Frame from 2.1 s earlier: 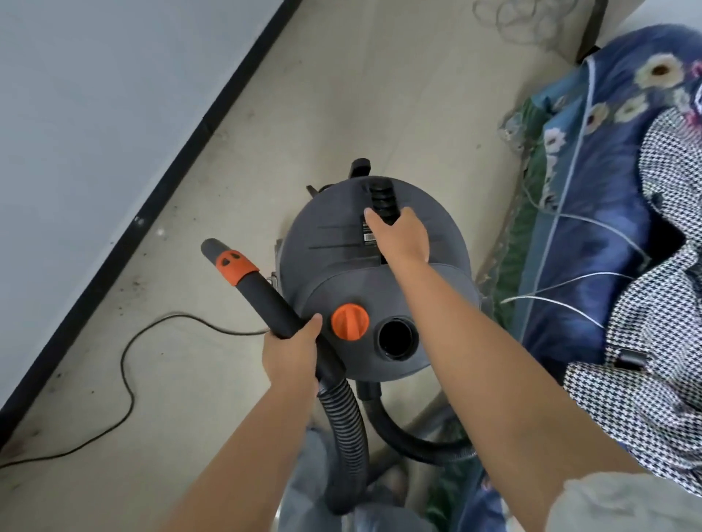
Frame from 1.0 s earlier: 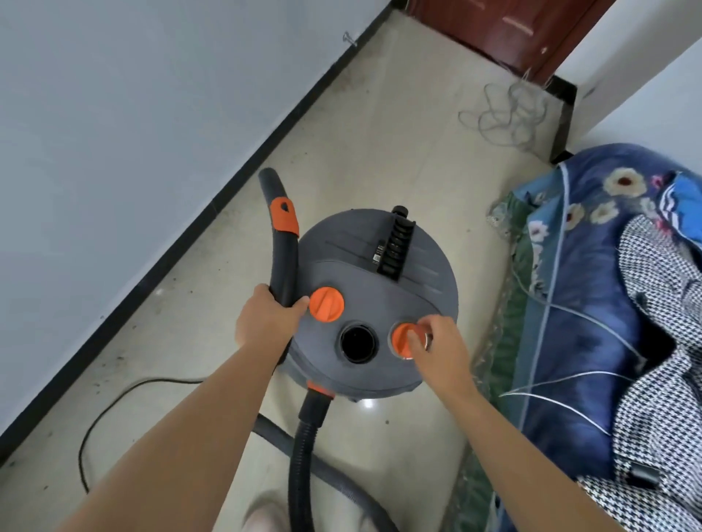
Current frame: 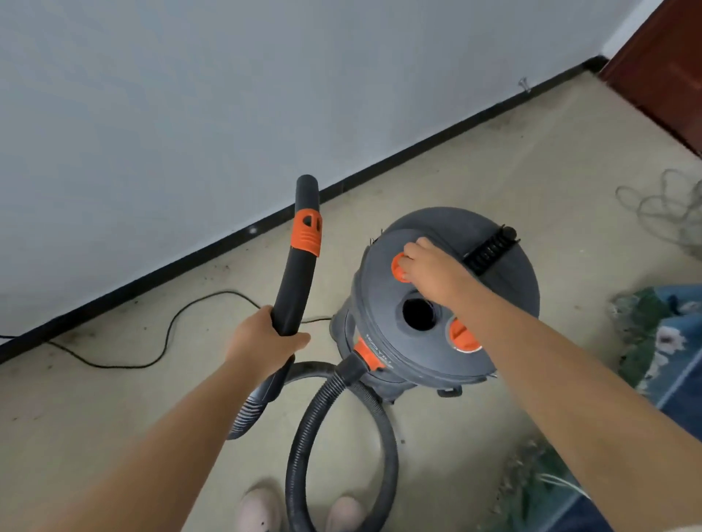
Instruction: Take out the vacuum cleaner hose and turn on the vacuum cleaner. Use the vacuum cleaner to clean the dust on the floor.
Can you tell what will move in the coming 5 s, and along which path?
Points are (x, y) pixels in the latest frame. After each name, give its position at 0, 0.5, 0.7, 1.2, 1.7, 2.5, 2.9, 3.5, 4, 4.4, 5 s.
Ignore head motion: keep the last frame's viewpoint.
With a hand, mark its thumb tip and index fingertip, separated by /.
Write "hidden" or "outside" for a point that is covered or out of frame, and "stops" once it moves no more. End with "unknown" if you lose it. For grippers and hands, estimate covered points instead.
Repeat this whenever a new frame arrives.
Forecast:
black vacuum hose with orange-collared nozzle: (288, 313) (284, 299) (257, 298) (57, 450) outside outside outside outside outside outside outside
left hand: (305, 332)/(286, 323) (302, 318)/(283, 314) (286, 301)/(265, 300) (74, 421)/(80, 436) outside outside outside outside outside outside outside
right hand: (432, 294)/(419, 283) (423, 273)/(418, 261) (420, 253)/(416, 244) (168, 506)/(158, 465) outside outside outside outside outside outside outside

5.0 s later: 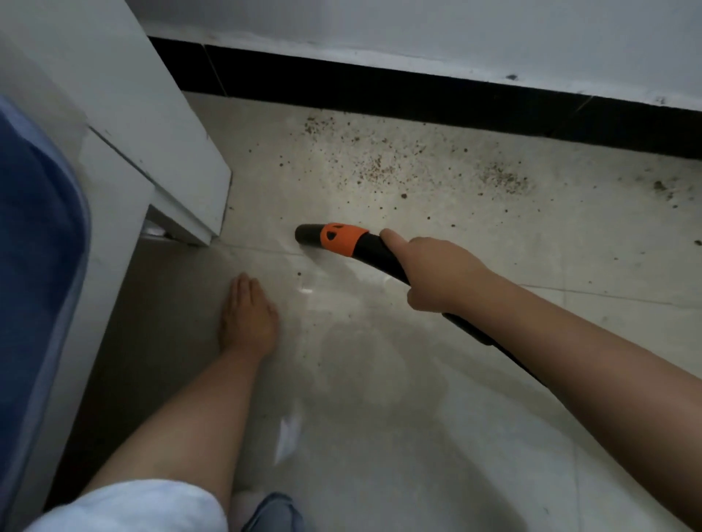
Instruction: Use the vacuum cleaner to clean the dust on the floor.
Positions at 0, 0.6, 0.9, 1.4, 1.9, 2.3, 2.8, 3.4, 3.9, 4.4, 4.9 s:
black vacuum hose with orange-collared nozzle: (404, 269) (378, 308) (413, 233) (403, 236) (359, 179) (332, 171) (290, 153) (301, 213) (365, 228) (351, 188) (370, 152)
left hand: (266, 301)/(248, 274) (262, 318)/(247, 288) (268, 279)/(254, 260) (291, 264)/(271, 237) (269, 265)/(243, 240) (267, 265)/(244, 241) (253, 258)/(242, 235) (229, 284)/(230, 272) (252, 263)/(241, 243) (259, 262)/(245, 244) (280, 236)/(265, 215)
right hand: (413, 281)/(378, 227) (387, 312)/(356, 263) (418, 242)/(402, 192) (407, 244)/(390, 198) (355, 185)/(338, 146) (330, 176)/(311, 135) (289, 156)/(272, 123) (301, 219)/(275, 184) (365, 230)/(333, 191) (342, 192)/(327, 151) (366, 164)/(354, 117)

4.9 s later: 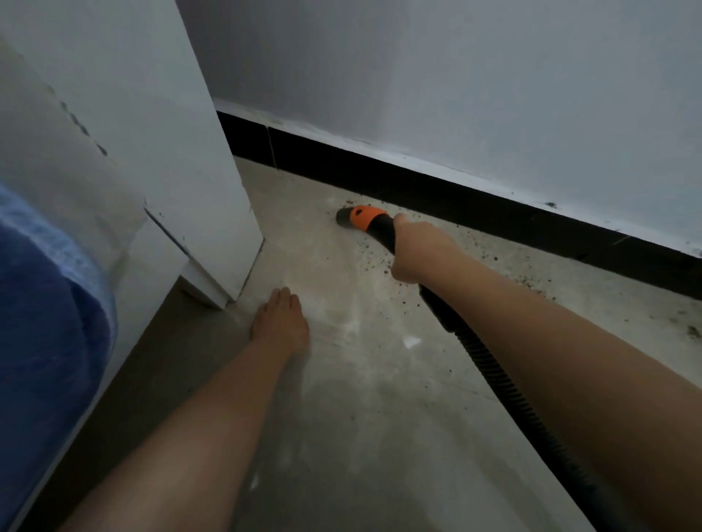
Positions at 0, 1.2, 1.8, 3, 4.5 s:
black vacuum hose with orange-collared nozzle: (406, 252) (407, 234) (349, 218) (332, 217) (584, 289)
left hand: (299, 312)/(289, 286) (300, 319)/(290, 288) (291, 313)/(292, 285) (281, 317)/(292, 289) (354, 317)/(348, 307)
right hand: (400, 264)/(395, 217) (401, 240)/(396, 207) (344, 221)/(341, 189) (324, 220)/(320, 187) (578, 296)/(573, 257)

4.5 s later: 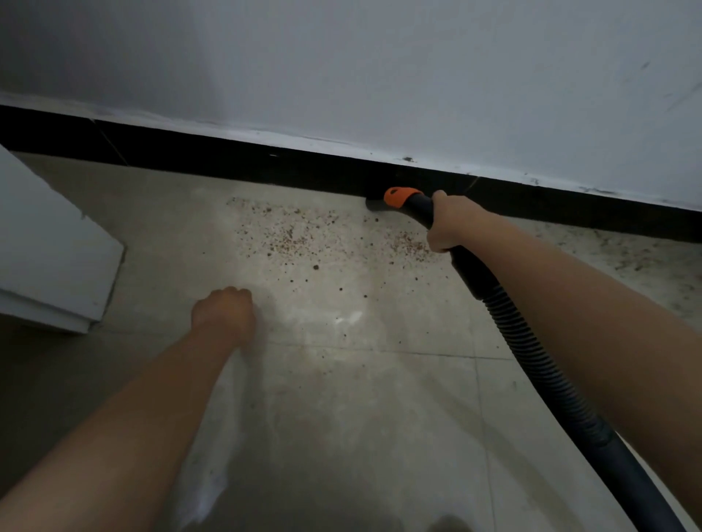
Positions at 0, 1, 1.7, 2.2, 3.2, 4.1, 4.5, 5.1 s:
black vacuum hose with orange-collared nozzle: (444, 233) (407, 250) (278, 230) (328, 217) (268, 213) (261, 222) (311, 281) (251, 259)
left hand: (243, 304)/(238, 296) (216, 293)/(210, 285) (200, 299)/(199, 272) (194, 291)/(199, 269) (207, 307)/(202, 276) (161, 289)/(150, 268) (164, 303)/(159, 286) (153, 316)/(146, 294)
right hand: (438, 240)/(434, 205) (400, 259)/(401, 223) (273, 235)/(277, 195) (315, 226)/(314, 192) (258, 216)/(254, 183) (248, 230)/(236, 192) (301, 287)/(282, 244) (242, 263)/(240, 221)

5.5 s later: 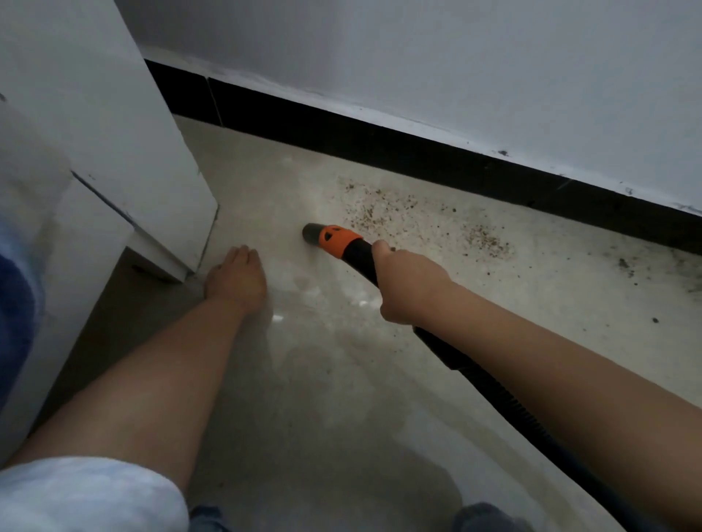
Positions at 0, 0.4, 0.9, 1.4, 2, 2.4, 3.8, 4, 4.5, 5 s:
black vacuum hose with orange-collared nozzle: (393, 287) (415, 291) (408, 216) (455, 302) (436, 209) (472, 288) (496, 254) (476, 242) (455, 212) (465, 255)
left hand: (252, 268)/(248, 243) (276, 284)/(272, 258) (274, 278)/(274, 265) (279, 271)/(278, 264) (287, 267)/(282, 245) (295, 270)/(289, 243) (313, 285)/(311, 259) (311, 287)/(306, 260) (300, 280)/(295, 255) (308, 283)/(302, 257)
right hand: (391, 290)/(377, 247) (411, 293)/(407, 249) (397, 217)/(398, 182) (447, 308)/(432, 265) (425, 216)/(424, 178) (461, 294)/(445, 252) (488, 267)/(475, 227) (472, 255)/(459, 218) (449, 225)/(443, 189) (458, 264)/(446, 224)

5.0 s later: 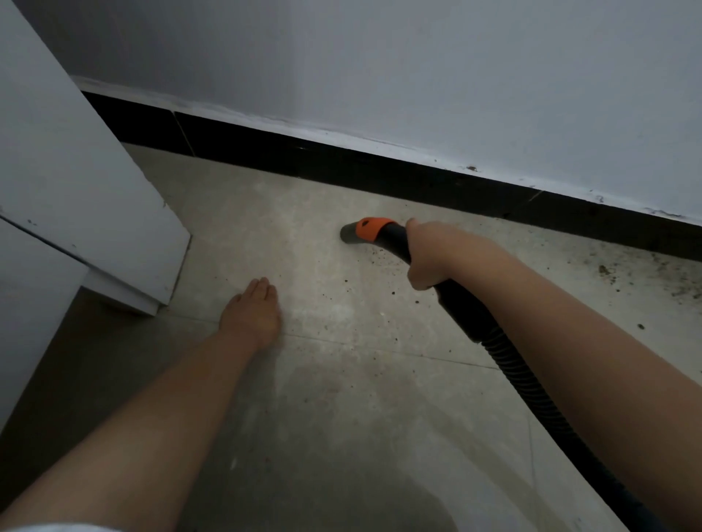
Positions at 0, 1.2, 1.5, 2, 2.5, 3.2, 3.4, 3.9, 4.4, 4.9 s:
black vacuum hose with orange-collared nozzle: (426, 265) (350, 220) (364, 265) (343, 268) (362, 303) (453, 323) (445, 306) (521, 283) (510, 336) (472, 311)
left hand: (274, 303)/(269, 277) (233, 310)/(227, 299) (233, 301)/(219, 277) (236, 310)/(224, 287) (213, 297)/(201, 272) (313, 295)/(311, 267) (322, 297)/(319, 269) (311, 294)/(308, 268) (332, 304)/(329, 276) (323, 300)/(319, 273)
right hand: (418, 276)/(406, 236) (341, 233)/(336, 191) (357, 276)/(336, 234) (332, 273)/(322, 232) (356, 307)/(335, 266) (448, 320)/(442, 277) (437, 306)/(434, 264) (519, 299)/(486, 255) (506, 339)/(475, 289) (471, 316)/(445, 269)

